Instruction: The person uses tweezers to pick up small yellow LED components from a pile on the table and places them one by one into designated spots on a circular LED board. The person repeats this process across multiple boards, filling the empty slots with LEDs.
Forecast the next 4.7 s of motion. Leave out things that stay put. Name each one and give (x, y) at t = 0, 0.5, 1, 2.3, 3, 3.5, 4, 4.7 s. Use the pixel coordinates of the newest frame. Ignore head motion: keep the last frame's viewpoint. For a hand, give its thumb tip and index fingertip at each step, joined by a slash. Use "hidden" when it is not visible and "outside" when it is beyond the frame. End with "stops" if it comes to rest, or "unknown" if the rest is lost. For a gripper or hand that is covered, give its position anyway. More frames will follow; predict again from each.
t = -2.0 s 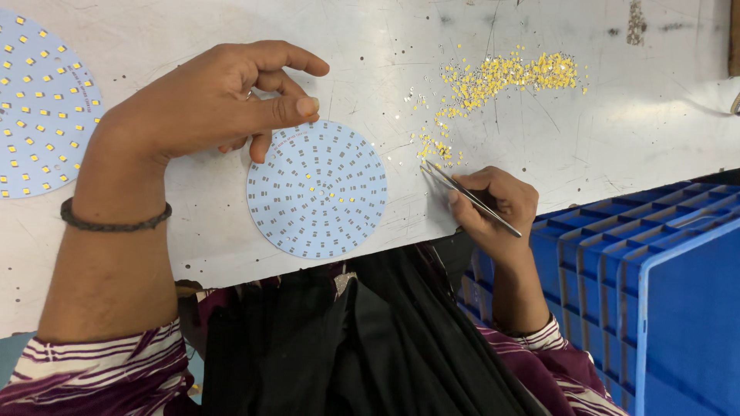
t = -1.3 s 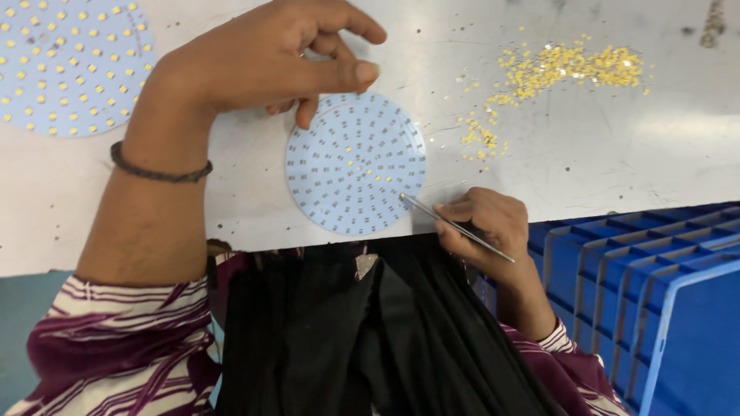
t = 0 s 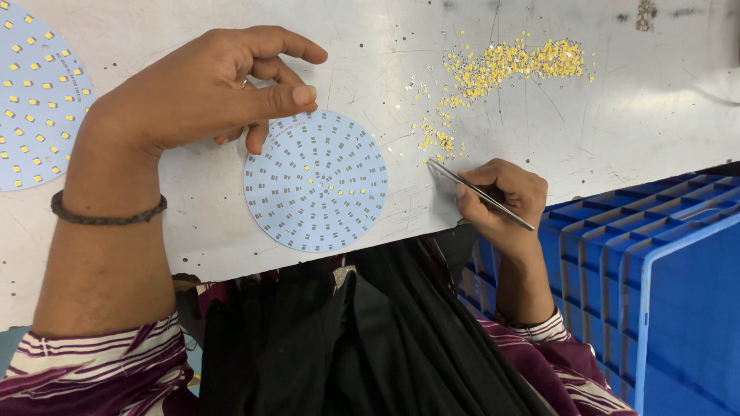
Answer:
metal tweezers: (482, 195) (444, 218) (431, 219) (449, 219) (499, 192) (492, 191) (347, 212) (349, 206)
right hand: (457, 184)/(466, 180) (418, 217)/(428, 208) (407, 220)/(414, 207) (426, 215)/(433, 207) (473, 182)/(482, 177) (466, 182)/(475, 177) (328, 201)/(341, 197) (330, 198)/(344, 190)

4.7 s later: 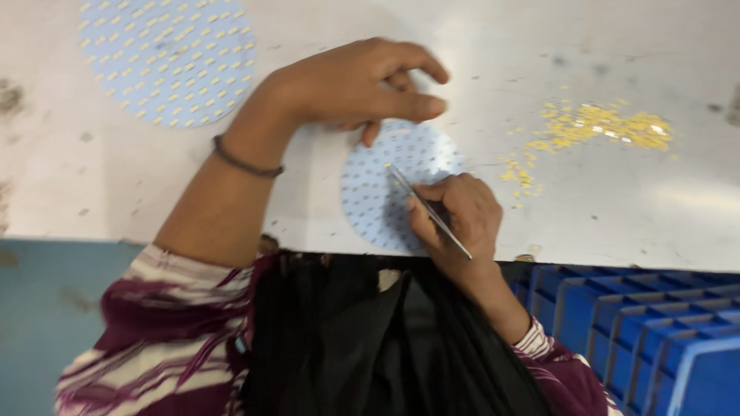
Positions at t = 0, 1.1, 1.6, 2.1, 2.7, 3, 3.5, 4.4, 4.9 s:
metal tweezers: (430, 211) (542, 184) (429, 199) (422, 204) (534, 208) (538, 208) (533, 209) (435, 206) (418, 201)
right hand: (414, 199)/(430, 196) (529, 164)/(538, 164) (410, 187)/(424, 185) (403, 189)/(420, 187) (522, 189)/(532, 192) (530, 188)/(537, 192) (520, 188)/(533, 192) (415, 196)/(428, 191) (398, 190)/(409, 184)

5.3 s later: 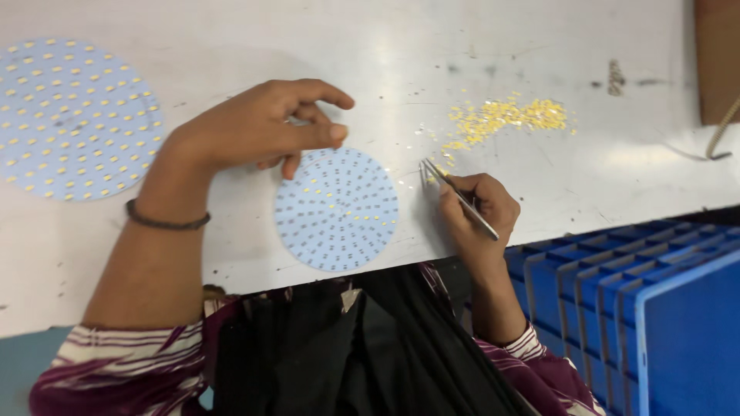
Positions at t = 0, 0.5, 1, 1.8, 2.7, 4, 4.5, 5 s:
metal tweezers: (461, 200) (467, 200) (375, 212) (365, 229) (473, 203) (463, 204) (463, 206) (425, 228)
right hand: (441, 187)/(447, 183) (453, 186)/(461, 184) (351, 219)/(358, 205) (340, 226)/(353, 219) (458, 191)/(467, 189) (443, 193)/(453, 186) (442, 196)/(454, 190) (399, 217)/(406, 209)

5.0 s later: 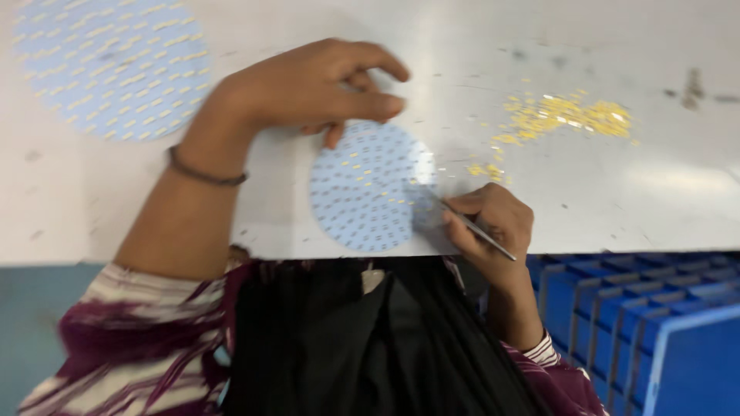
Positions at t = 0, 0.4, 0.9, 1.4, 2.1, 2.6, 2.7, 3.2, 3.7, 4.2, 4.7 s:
metal tweezers: (469, 225) (398, 198) (431, 205) (492, 219) (494, 218) (500, 221) (497, 221) (497, 187) (485, 182) (485, 186) (493, 180)
left hand: (395, 109)/(398, 76) (388, 105)/(385, 74) (386, 106)/(387, 73) (393, 107)/(394, 75) (397, 111)/(395, 77) (394, 110)/(398, 78) (384, 107)/(391, 78) (365, 48)/(378, 30) (362, 32)/(358, 31) (365, 53)/(364, 41) (401, 61)/(409, 44)
right hand: (443, 209)/(453, 202) (374, 199)/(381, 186) (404, 195)/(412, 184) (485, 202)/(497, 201) (473, 204)/(488, 200) (475, 204)/(486, 198) (475, 208)/(485, 199) (485, 183)/(495, 176) (472, 181)/(479, 177) (474, 184)/(480, 179) (479, 178)/(485, 172)

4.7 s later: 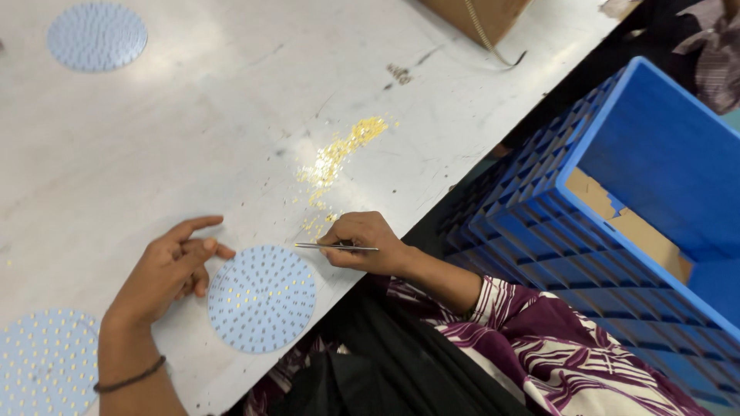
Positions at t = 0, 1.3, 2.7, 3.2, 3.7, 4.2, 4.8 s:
metal tweezers: (336, 246) (260, 306) (345, 231) (341, 232) (310, 267) (246, 305) (325, 248)
right hand: (326, 254)/(327, 247) (247, 312)/(248, 304) (330, 235)/(332, 225) (325, 238)/(329, 227) (289, 269)/(289, 261) (232, 310)/(233, 302) (305, 251)/(307, 243)

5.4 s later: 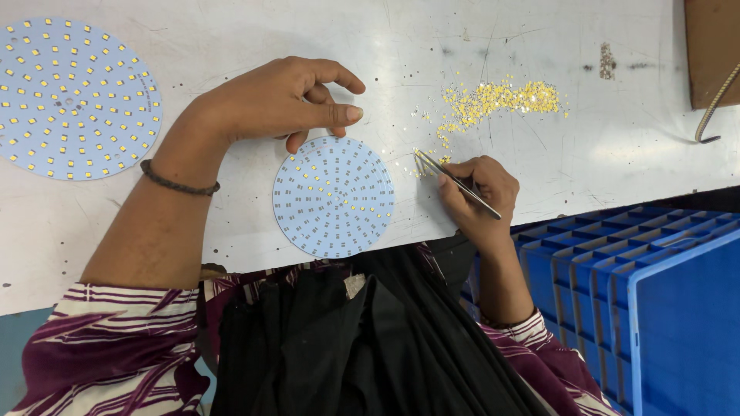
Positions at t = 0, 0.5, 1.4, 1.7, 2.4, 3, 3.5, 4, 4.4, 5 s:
metal tweezers: (458, 184) (454, 187) (315, 193) (376, 194) (468, 207) (466, 207) (464, 209) (452, 220) (421, 250) (409, 257)
left hand: (357, 119)/(357, 92) (356, 119)/(355, 91) (334, 114)/(332, 86) (335, 113)/(334, 87) (347, 122)/(350, 95) (348, 125)/(349, 98) (348, 127)/(349, 99) (342, 126)/(346, 97) (345, 121)/(345, 89) (347, 116)/(343, 90)
right hand: (441, 176)/(450, 170) (434, 179)/(443, 174) (291, 191)/(299, 181) (350, 185)/(353, 174) (453, 199)/(457, 194) (447, 198)/(454, 191) (446, 198)/(453, 193) (430, 211)/(437, 206) (399, 240)/(412, 237) (390, 247)/(404, 242)

